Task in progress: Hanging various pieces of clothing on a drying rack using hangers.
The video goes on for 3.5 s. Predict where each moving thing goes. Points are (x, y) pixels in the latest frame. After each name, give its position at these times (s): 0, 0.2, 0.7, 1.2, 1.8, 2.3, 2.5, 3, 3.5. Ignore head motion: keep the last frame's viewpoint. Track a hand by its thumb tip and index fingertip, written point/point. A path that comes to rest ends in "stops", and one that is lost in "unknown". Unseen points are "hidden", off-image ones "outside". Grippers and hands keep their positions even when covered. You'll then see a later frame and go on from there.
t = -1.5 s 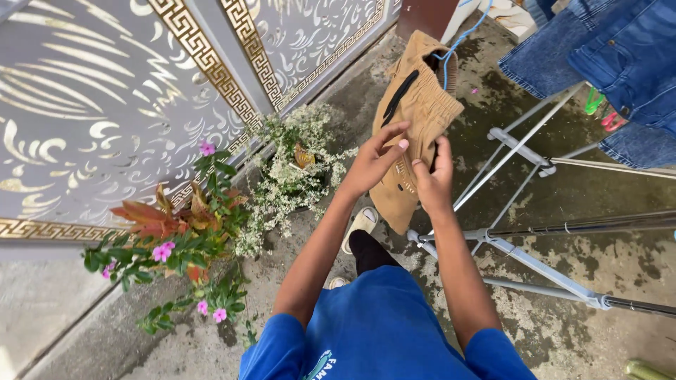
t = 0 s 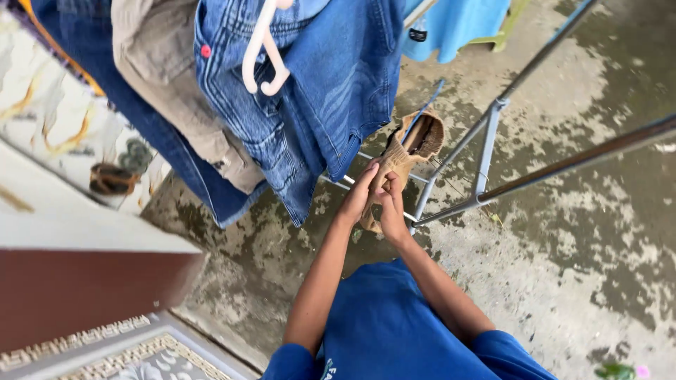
tan pants on a blue hanger: (395, 167) (390, 174) (390, 178) (411, 176) (426, 146) (451, 78) (459, 53) (455, 59) (448, 100)
left hand: (375, 166)/(391, 159) (377, 181)/(390, 163) (388, 185)/(394, 160) (410, 191)/(417, 153) (442, 166)/(471, 89) (467, 92)/outside (489, 39)/outside (500, 14)/outside (483, 54)/outside
right hand: (380, 188)/(384, 168) (380, 198)/(384, 176) (383, 207)/(392, 182) (400, 207)/(408, 175) (412, 202)/(451, 116) (422, 158)/(473, 33) (435, 120)/(460, 9) (445, 102)/outside (440, 126)/(469, 36)

